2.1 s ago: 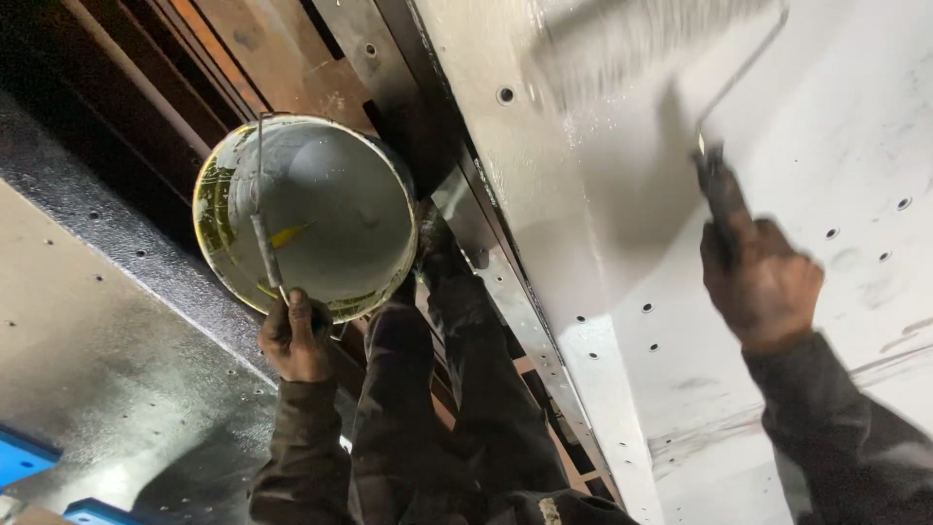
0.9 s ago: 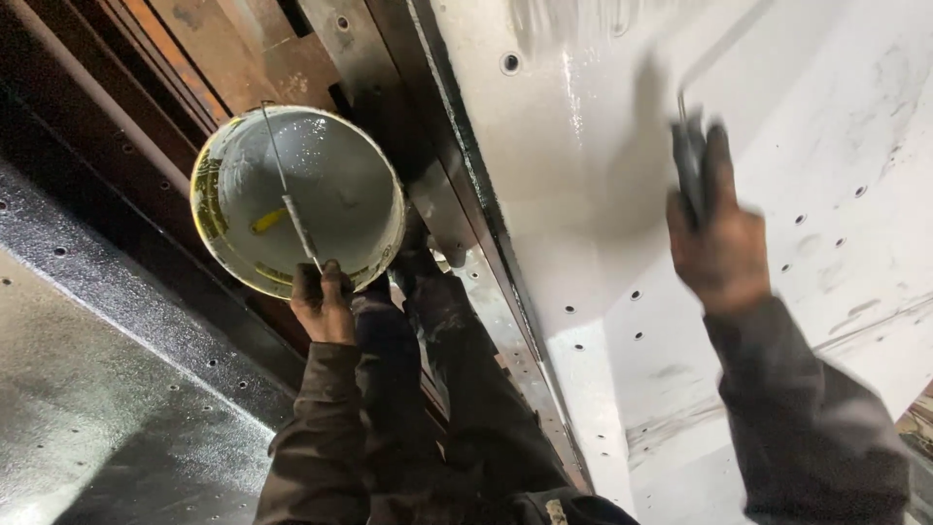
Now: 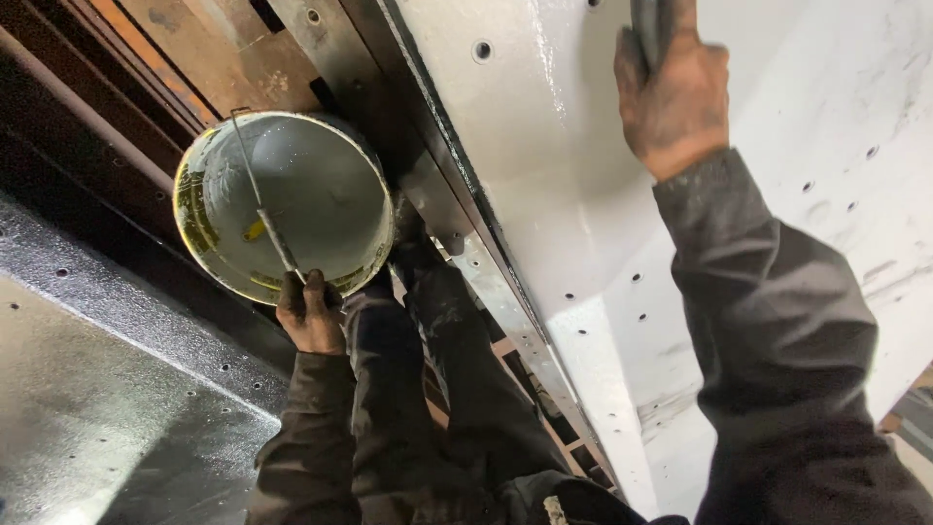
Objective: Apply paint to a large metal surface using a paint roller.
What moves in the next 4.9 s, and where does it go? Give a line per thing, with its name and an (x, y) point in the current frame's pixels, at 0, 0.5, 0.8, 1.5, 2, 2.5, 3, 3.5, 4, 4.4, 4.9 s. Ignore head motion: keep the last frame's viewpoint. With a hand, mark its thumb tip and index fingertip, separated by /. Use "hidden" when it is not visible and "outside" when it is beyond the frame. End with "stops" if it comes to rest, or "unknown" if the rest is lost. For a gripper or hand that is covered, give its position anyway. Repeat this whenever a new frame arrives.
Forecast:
blue paint bucket with wire handle: (283, 207) (282, 209) (286, 214) (290, 208) (283, 210) (281, 222) (305, 199) (299, 212) (304, 217) (291, 225) (291, 222)
paint roller with dark handle: (652, 22) (655, 54) (610, 33) (646, 147) (659, 137) (661, 114) (723, 130) (474, 173) (331, 170) (370, 144) (385, 144)
left hand: (312, 275)/(318, 284) (316, 273)/(321, 277) (317, 274)/(322, 277) (319, 274)/(320, 283) (326, 267)/(330, 270) (346, 269)/(357, 285) (349, 272)/(351, 269) (356, 282)/(360, 281) (366, 289)/(368, 282) (354, 287)/(358, 295) (352, 290)/(353, 297)
right hand: (624, 64)/outside (651, 155)/(700, 84) (645, 175)/(695, 97) (678, 311)/(714, 256) (681, 296)/(697, 294) (669, 287)/(681, 289) (702, 322)/(703, 325) (571, 330)/(585, 305) (420, 231)/(419, 195) (408, 155)/(410, 154) (412, 133)/(416, 135)

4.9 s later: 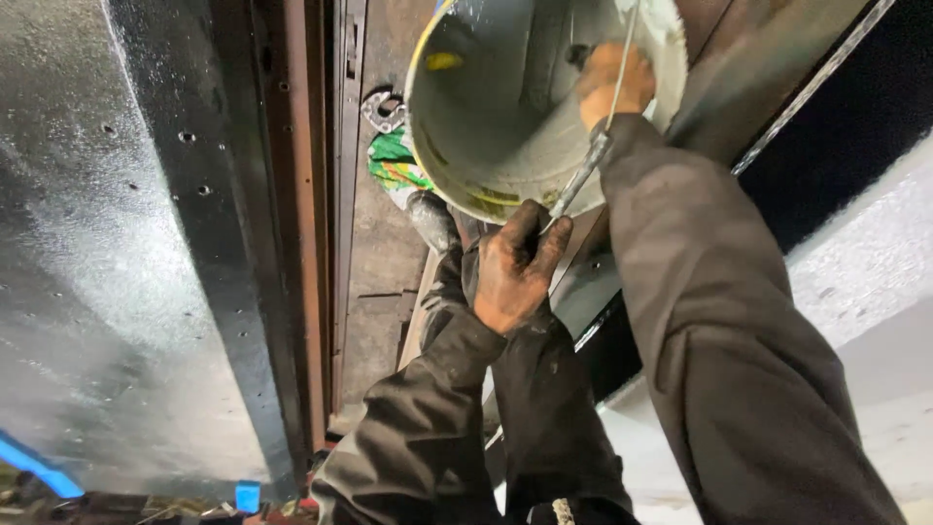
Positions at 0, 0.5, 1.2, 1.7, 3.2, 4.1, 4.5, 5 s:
blue paint bucket with wire handle: (539, 105) (533, 114) (547, 139) (548, 143) (535, 109) (494, 92) (471, 110) (470, 97)
paint roller with dark handle: (554, 61) (529, 81) (535, 99) (528, 109) (575, 77) (574, 88) (547, 109) (554, 85)
left hand: (568, 225)/(549, 229) (529, 215)/(513, 212) (411, 141)/(404, 141) (415, 145)/(408, 155) (405, 138)/(410, 123) (389, 155)/(379, 130) (381, 178)/(374, 156) (385, 158)/(376, 136)
right hand: (592, 69)/(593, 74) (535, 145)/(536, 142) (533, 127)/(537, 138) (533, 142)/(518, 142) (591, 223)/(583, 214) (606, 211)/(606, 195) (605, 209)/(615, 192) (608, 189)/(620, 171)

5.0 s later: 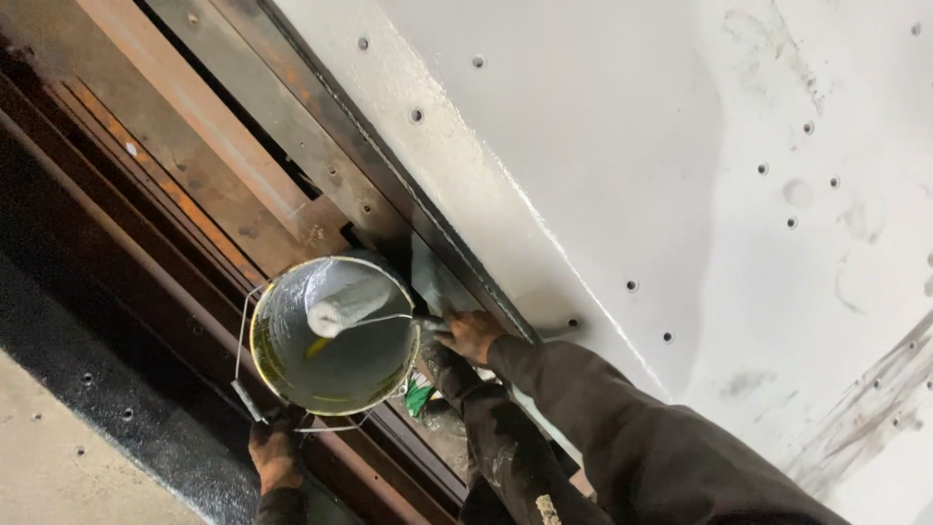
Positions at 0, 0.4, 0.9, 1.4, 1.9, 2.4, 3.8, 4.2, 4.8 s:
blue paint bucket with wire handle: (334, 334) (327, 321) (317, 309) (300, 313) (306, 320) (317, 275) (292, 305) (281, 333) (307, 276)
paint roller with dark handle: (353, 308) (348, 295) (334, 301) (321, 284) (327, 292) (334, 276) (365, 291) (646, 275) (672, 196)
left hand: (286, 416)/(278, 403) (266, 404)/(259, 391) (252, 394)/(248, 381) (232, 398)/(231, 386) (252, 405)/(246, 394) (261, 360)/(255, 347) (231, 388)/(254, 369) (261, 427)/(244, 411) (291, 362)/(296, 349)
right hand: (440, 341)/(452, 317) (434, 336)/(443, 303) (434, 333)/(445, 309) (423, 327)/(435, 299) (426, 361)/(430, 322) (443, 336)/(445, 306) (517, 388)/(505, 351) (707, 407)/(695, 387) (725, 343)/(738, 318)

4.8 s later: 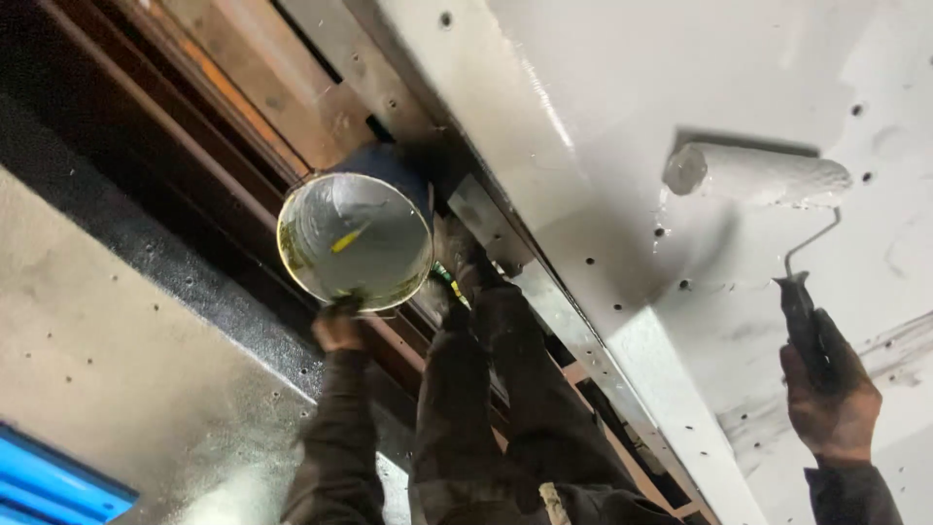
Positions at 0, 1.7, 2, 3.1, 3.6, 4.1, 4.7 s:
blue paint bucket with wire handle: (359, 230) hidden (317, 287) (334, 245) (319, 236) (308, 194) (325, 198)
paint roller with dark handle: (761, 178) hidden (725, 121) hidden (635, 225) (642, 333) (544, 191)

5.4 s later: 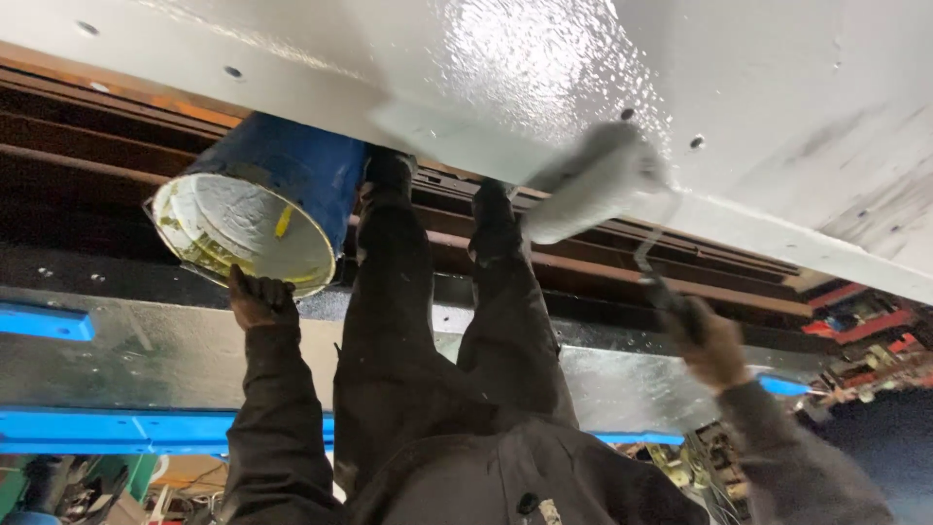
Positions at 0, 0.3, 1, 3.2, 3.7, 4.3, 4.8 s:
blue paint bucket with wire handle: (259, 210) (275, 207) (273, 203) (248, 185) (276, 197) (271, 208) (290, 203)
paint roller with dark handle: (598, 190) (330, 106) (742, 264) outside outside (666, 24) outside
left hand: (231, 268)/(252, 292) (243, 257)/(262, 272) (234, 238)/(247, 235) (231, 239)/(242, 248) (253, 238)/(269, 250) (258, 257)/(271, 246) (281, 261)/(291, 263)
right hand: (667, 317)/(670, 300) (477, 255)/(492, 230) (743, 408)/(754, 395) (733, 162)/(783, 109) outside (673, 210)/(703, 151) outside

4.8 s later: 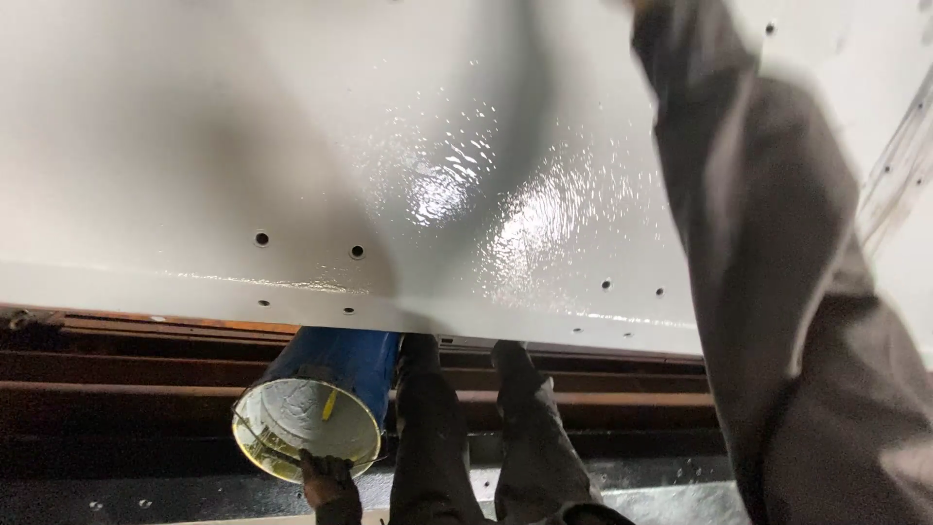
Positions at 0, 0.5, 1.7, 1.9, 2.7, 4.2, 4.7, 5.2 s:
blue paint bucket with wire handle: (315, 405) (319, 406) (312, 406) (289, 395) (291, 398) (364, 414) (291, 397) (210, 377)
paint roller with dark handle: (583, 229) (572, 160) outside outside (649, 69) hidden (312, 77) (636, 168)
left hand: (306, 463)/(316, 465) (355, 456)/(335, 435) (319, 448)/(328, 451) (281, 444)/(296, 450) (295, 443)/(295, 433) (373, 477)/(383, 466) (311, 477)/(287, 464) (190, 466)/(213, 478)
right hand: (612, 151)/(629, 94) (635, 297)/(633, 251) (585, 63)/(611, 47) (577, 44)/(606, 25) (707, 224)/(708, 170) unknown

